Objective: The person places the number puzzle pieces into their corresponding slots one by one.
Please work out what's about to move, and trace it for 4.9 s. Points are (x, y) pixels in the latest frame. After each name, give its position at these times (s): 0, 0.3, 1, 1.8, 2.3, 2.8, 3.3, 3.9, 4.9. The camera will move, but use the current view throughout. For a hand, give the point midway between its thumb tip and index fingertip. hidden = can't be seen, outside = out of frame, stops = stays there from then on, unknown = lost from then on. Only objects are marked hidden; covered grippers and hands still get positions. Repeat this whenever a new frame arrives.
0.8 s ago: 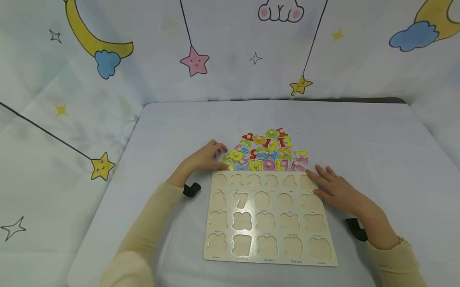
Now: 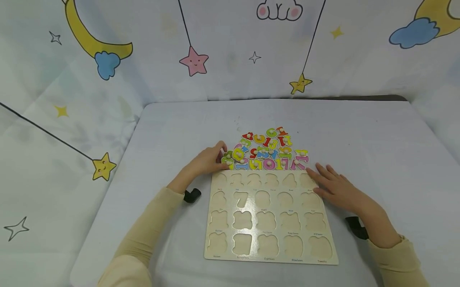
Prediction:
yellow and green number 19 piece: (227, 160) (225, 157) (221, 155) (283, 202) (293, 235) (293, 243) stops
left hand: (229, 160) (226, 156) (222, 151) (285, 196) (299, 231) (299, 239) (300, 241) (297, 248) (295, 238)

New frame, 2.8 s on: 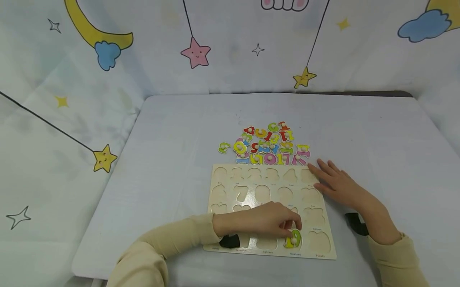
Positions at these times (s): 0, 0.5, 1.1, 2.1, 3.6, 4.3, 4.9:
left hand: (298, 236) (300, 238) (296, 244) (294, 234) (232, 139) (241, 150) (246, 146)

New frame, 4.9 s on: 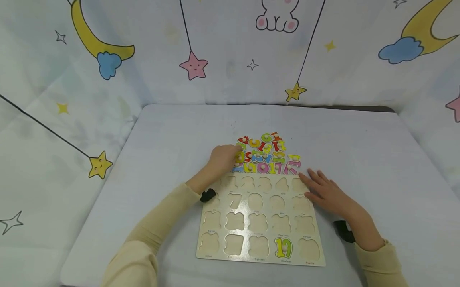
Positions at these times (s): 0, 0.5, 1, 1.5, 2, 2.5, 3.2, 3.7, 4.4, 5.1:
yellow number 8 piece: (239, 157) (240, 162) (243, 168) (256, 201) stops
left hand: (241, 154) (239, 164) (244, 166) (256, 195) (258, 196) (259, 197) (256, 201) (255, 201) (246, 201) (232, 163)

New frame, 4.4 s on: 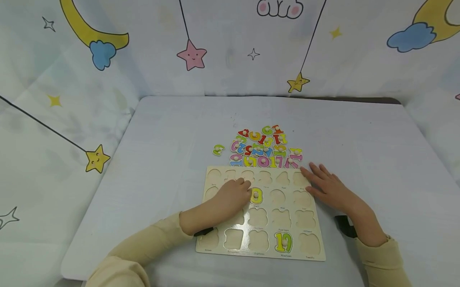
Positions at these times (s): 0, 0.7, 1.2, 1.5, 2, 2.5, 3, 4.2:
blue and pink number 10 piece: (236, 160) (236, 160) (236, 160) (238, 161) (238, 161) (237, 160) (246, 161) (277, 168)
left hand: (246, 197) (232, 158) (235, 159) (237, 161) (238, 161) (238, 158) (249, 160) (279, 165)

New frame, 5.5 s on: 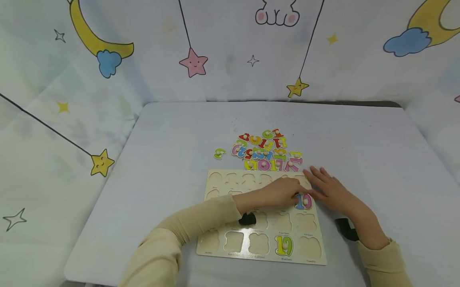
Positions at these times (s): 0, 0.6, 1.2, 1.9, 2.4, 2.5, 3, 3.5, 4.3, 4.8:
green number 3 piece: (219, 154) (219, 154) (219, 154) (219, 154) (219, 154) (219, 154) (220, 153) (220, 152) (222, 153) (229, 157)
left hand: (307, 197) (307, 198) (305, 200) (296, 207) (277, 195) (268, 183) (227, 145) (222, 153) (224, 155) (229, 155)

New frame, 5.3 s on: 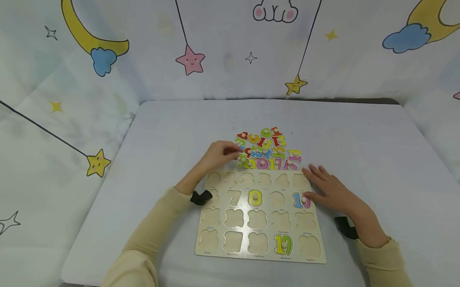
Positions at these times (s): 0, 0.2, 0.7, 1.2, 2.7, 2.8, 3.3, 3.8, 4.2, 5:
green number 3 piece: (243, 160) (253, 163) (267, 175) (265, 180) stops
left hand: (242, 154) (253, 157) (267, 167) (266, 173) (267, 179) (266, 176) (238, 145) (236, 146) (236, 153) (236, 147)

